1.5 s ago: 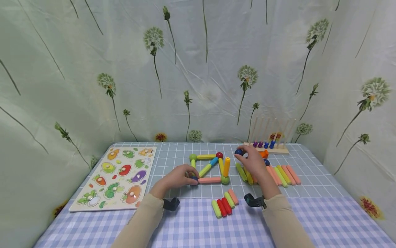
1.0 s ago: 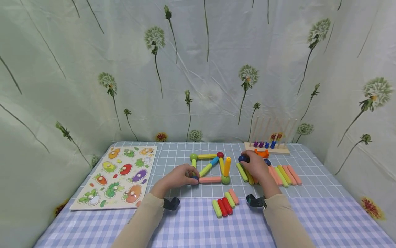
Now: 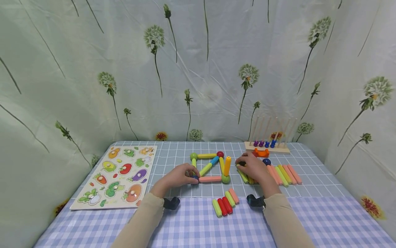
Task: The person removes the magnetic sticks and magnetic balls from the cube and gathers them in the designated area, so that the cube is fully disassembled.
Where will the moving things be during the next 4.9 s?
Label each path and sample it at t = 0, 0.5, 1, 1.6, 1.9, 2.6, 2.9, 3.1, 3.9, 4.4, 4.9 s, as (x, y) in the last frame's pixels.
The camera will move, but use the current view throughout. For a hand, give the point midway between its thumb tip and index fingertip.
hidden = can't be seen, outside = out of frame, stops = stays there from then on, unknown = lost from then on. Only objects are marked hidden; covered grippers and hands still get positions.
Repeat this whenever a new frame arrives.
long orange magnetic stick: (227, 166) (227, 166) (228, 167) (234, 170) (238, 169) (240, 172) stops
green magnetic ball: (226, 179) (226, 179) (226, 179) (226, 179) (226, 179) (226, 179) (226, 179) (226, 179) (225, 168) (225, 170) (230, 165)
right hand: (235, 167) (232, 154) (225, 162) (235, 165) (235, 166) (233, 167) (233, 169) (227, 170) (219, 174) stops

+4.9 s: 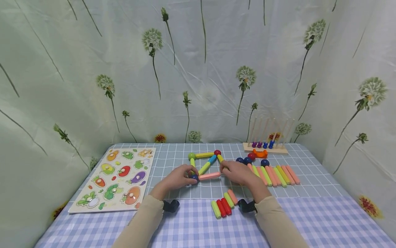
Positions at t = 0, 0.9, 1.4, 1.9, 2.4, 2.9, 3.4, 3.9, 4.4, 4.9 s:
green magnetic ball: (229, 166) (239, 158) (259, 157) (258, 159) (258, 161) stops
long pink magnetic stick: (210, 176) (210, 176) (210, 176) (210, 176) (210, 176) (209, 179) (209, 178) (208, 177) (220, 180) (236, 181)
red magnetic ball: (251, 157) (251, 157) (251, 157) (245, 152) (246, 153) stops
right hand: (220, 174) (235, 158) (257, 157) (256, 156) (228, 162) (215, 181) (212, 181) (207, 177) (217, 176) (226, 173)

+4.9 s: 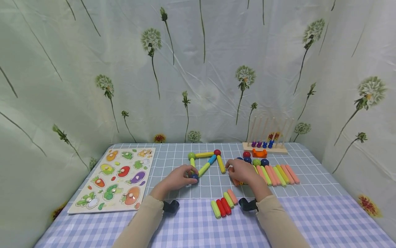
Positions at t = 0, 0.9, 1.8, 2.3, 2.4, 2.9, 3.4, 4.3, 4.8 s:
long yellow magnetic stick: (221, 164) (220, 162) (223, 161) (224, 162) (225, 162) (227, 176) (232, 186) (232, 201) (234, 200)
row of short colorful magnetic sticks: (225, 205) (225, 205) (225, 205) (225, 205) (225, 205) (225, 205) (225, 205) (217, 208) (214, 209)
right hand: (225, 173) (218, 177) (221, 165) (223, 165) (223, 164) (221, 166) (221, 177) (223, 191) (215, 182)

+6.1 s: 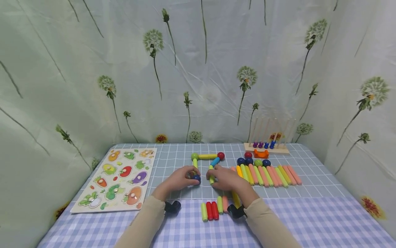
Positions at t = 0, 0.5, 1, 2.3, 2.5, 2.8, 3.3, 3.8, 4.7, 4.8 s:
long lime green magnetic stick: (212, 174) (223, 165) (229, 172) (229, 175) stops
short blue magnetic stick: (215, 162) (215, 162) (215, 162) (215, 162) (215, 162) (214, 163) (215, 164) (214, 166) (219, 178) (222, 182)
right hand: (207, 186) (217, 171) (225, 169) (217, 163) (214, 163) (214, 165) (213, 166) (213, 168) (213, 178) (216, 182)

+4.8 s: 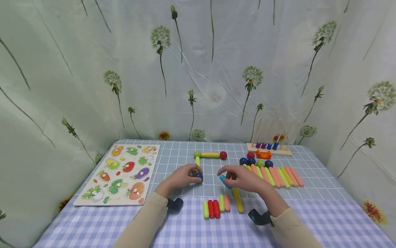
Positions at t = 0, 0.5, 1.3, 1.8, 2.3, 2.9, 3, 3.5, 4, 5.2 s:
long yellow magnetic stick: (238, 200) (238, 200) (239, 201) (239, 199) (226, 172) (229, 178) (229, 178) (232, 181) stops
short blue magnetic stick: (225, 181) (232, 204) (228, 204) stops
red magnetic ball: (223, 156) (223, 156) (223, 156) (223, 156) (223, 156) (223, 156) (223, 156) (223, 164) (220, 173) (236, 155)
long yellow magnetic stick: (210, 155) (210, 155) (210, 155) (210, 155) (210, 155) (210, 155) (210, 155) (210, 160) (209, 165) (209, 167)
dark blue magnetic ball: (199, 177) (199, 176) (199, 177) (199, 177) (199, 177) (199, 177) (199, 177) (185, 173) (179, 170) (183, 170)
left hand: (201, 178) (201, 179) (201, 179) (201, 178) (201, 179) (201, 179) (200, 179) (188, 177) (180, 174) (186, 173)
right hand: (219, 181) (225, 198) (229, 191) (228, 192) (220, 166) (221, 174) (222, 175) (221, 171) (213, 176) (231, 157)

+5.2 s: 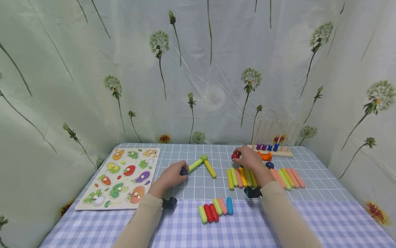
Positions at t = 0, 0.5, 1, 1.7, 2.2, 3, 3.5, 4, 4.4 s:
long yellow magnetic stick: (210, 169) (210, 169) (211, 170) (217, 169) (217, 168) (223, 180) (226, 177) (226, 177) hidden
green magnetic ball: (204, 158) (204, 159) (206, 158) (210, 162) (210, 161) (210, 161) (210, 162) (214, 167) (216, 178)
long lime green magnetic stick: (194, 165) (194, 165) (196, 165) (200, 167) (200, 167) (200, 168) (200, 167) (200, 169) (202, 176)
right hand: (231, 159) (234, 160) (213, 174) (213, 176) (214, 173) (218, 186) (224, 193) (217, 176) (211, 181)

